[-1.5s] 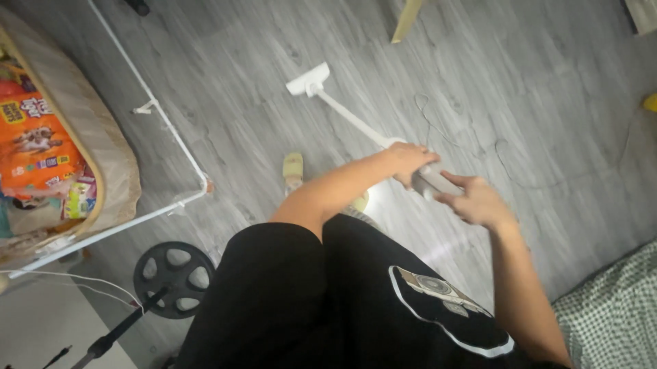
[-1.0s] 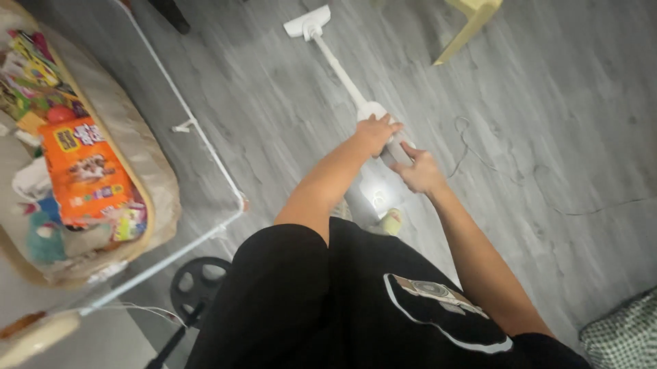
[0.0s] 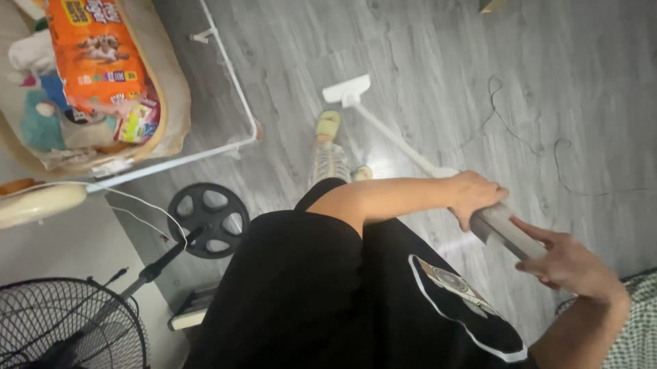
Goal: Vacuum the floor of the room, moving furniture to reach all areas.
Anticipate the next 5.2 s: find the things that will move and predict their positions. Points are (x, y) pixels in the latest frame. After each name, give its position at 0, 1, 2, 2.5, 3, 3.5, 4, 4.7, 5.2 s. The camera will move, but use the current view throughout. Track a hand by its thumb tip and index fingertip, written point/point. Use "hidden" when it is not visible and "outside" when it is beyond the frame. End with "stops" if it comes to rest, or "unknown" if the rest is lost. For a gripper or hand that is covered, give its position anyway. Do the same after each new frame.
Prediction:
white stick vacuum cleaner: (447, 179) (274, 30) (287, 72) (258, 71) (225, 108) (208, 112) (223, 121) (228, 114) (194, 123)
left hand: (460, 227)/(498, 196) (299, 81)/(320, 52) (315, 122)/(346, 92) (209, 143)/(207, 135) (159, 164)/(152, 161) (148, 171)/(151, 171) (152, 173)/(143, 166) stops
right hand: (515, 264)/(512, 222) (311, 90)/(312, 57) (314, 129)/(330, 102) (295, 120)/(305, 90) (258, 161)/(258, 118) (237, 166)/(250, 123) (252, 169)/(269, 140) (257, 163)/(270, 134) (235, 175)/(248, 145)

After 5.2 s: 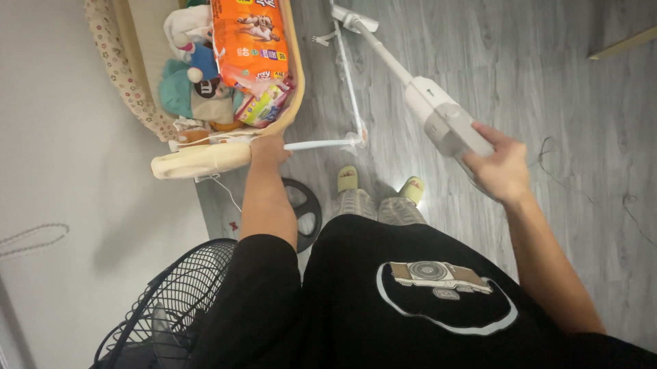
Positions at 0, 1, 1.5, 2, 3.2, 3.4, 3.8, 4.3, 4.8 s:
white stick vacuum cleaner: (425, 98) (399, 157) (353, 97) (357, 127) (359, 148) (346, 120) (385, 118) (474, 150) (495, 148)
left hand: (292, 154)/(279, 145) (292, 154)/(279, 147) (293, 154)/(279, 145) (292, 154)/(280, 143) (287, 158)/(281, 155) (285, 156)/(283, 153) (358, 133)/(347, 124) (452, 151)/(443, 126) (481, 164)/(479, 148)
right hand: (467, 155)/(476, 128) (431, 212)/(439, 185) (369, 138)/(381, 113) (375, 172)/(385, 145) (380, 209)/(392, 193) (364, 173)/(371, 170) (422, 180)/(423, 179) (517, 230)/(514, 219) (533, 216)/(533, 206)

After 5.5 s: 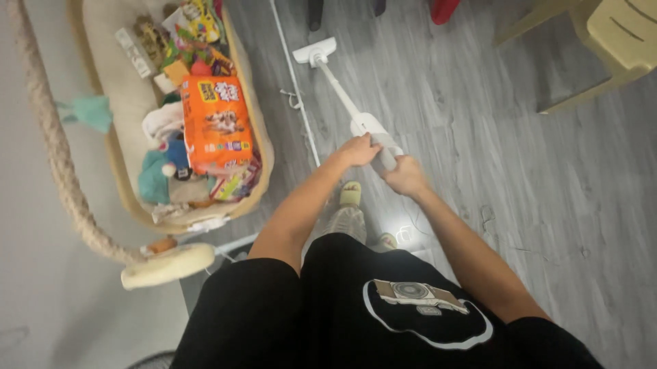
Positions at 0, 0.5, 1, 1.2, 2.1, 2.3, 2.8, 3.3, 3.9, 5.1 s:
white stick vacuum cleaner: (364, 126) (394, 131) (394, 103) (395, 76) outside (404, 15) outside outside (377, 5) (401, 53)
left hand: (383, 145)/(370, 139) (424, 163)/(417, 154) (412, 136)/(408, 121) (408, 111)/(403, 93) (405, 36)/(385, 26) (420, 56)/(402, 39) (385, 13)/(374, 1) (384, 28)/(381, 13) (390, 50)/(397, 45) (414, 100)/(417, 81)
right hand: (383, 172)/(392, 169) (419, 179)/(431, 184) (408, 144)/(415, 153) (407, 113)/(413, 123) (406, 19)/(414, 14) (418, 41)/(427, 33) (377, 5)/outside (377, 22)/(390, 9) (379, 40)/(394, 31) (417, 102)/(428, 85)

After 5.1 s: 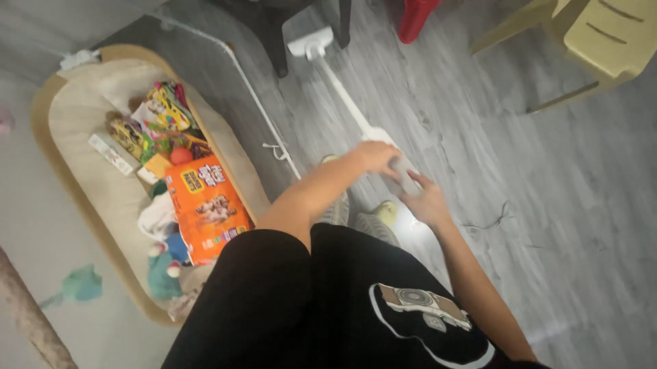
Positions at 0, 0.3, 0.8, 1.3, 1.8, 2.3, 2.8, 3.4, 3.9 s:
white stick vacuum cleaner: (377, 139) (404, 188) (367, 194) (291, 164) (260, 114) (262, 99) (261, 108) (227, 76) (188, 52)
left hand: (399, 183)/(399, 157) (418, 231)/(444, 201) (378, 233)/(409, 200) (316, 211)/(348, 170) (276, 161)/(306, 129) (282, 136)/(304, 111) (281, 133)/(293, 109) (252, 111)/(262, 78) (213, 95)/(215, 51)
right hand: (402, 195)/(411, 172) (464, 256)/(457, 220) (429, 260)/(416, 223) (365, 229)/(354, 194) (297, 175)/(295, 142) (275, 147)/(289, 120) (267, 160)/(287, 126) (244, 119)/(253, 114) (211, 89)/(219, 84)

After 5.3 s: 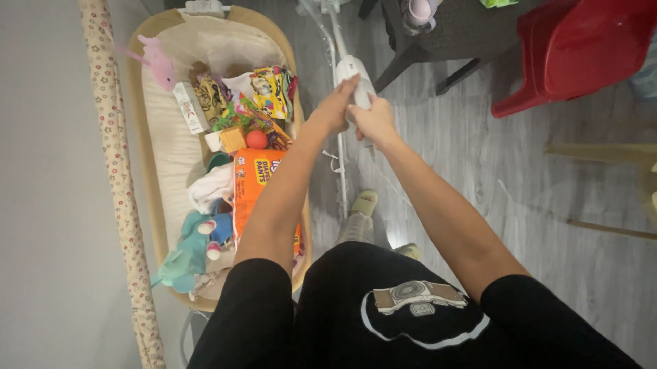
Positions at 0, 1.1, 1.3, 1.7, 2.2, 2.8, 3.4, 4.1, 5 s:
white stick vacuum cleaner: (350, 74) (420, 192) (413, 207) (426, 203) (365, 105) (377, 75) (392, 72) (389, 92) (429, 130)
left hand: (346, 124)/(358, 73) (432, 235)/(450, 184) (418, 239)/(428, 198) (424, 234)/(446, 199) (368, 147)/(388, 115) (396, 120)/(402, 80) (420, 112)/(419, 71) (404, 126)/(411, 92) (469, 150)/(460, 119)
right hand: (351, 109)/(363, 93) (476, 258)/(487, 253) (458, 272)/(457, 267) (472, 262)/(472, 230) (400, 149)/(407, 124) (434, 113)/(429, 90) (452, 92)/(454, 98) (445, 114)/(443, 98) (500, 138)/(492, 122)

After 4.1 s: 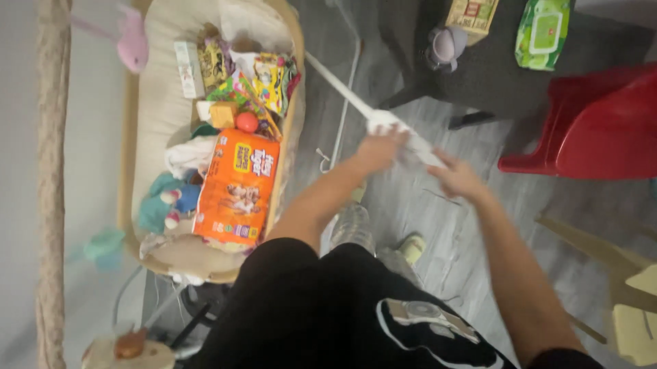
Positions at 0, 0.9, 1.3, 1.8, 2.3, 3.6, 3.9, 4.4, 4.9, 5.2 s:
white stick vacuum cleaner: (383, 124) (413, 173) (357, 154) (411, 173) (485, 233) (353, 243) (416, 291) (425, 332) (327, 302) (304, 301)
left hand: (389, 161)/(407, 130) (445, 205)/(446, 172) (377, 184)/(379, 157) (435, 205)/(442, 170) (523, 262)/(531, 217) (375, 264)/(379, 233) (444, 314)/(448, 277) (458, 347)/(455, 311) (355, 303)/(353, 284) (329, 298)/(329, 285)
right hand: (427, 168)/(434, 149) (477, 208)/(476, 187) (400, 188)/(401, 169) (471, 208)/(471, 186) (581, 274)/(574, 241) (401, 280)/(403, 253) (477, 332)/(479, 301) outside/(491, 344) (373, 342)/(374, 317) (345, 341)/(346, 317)

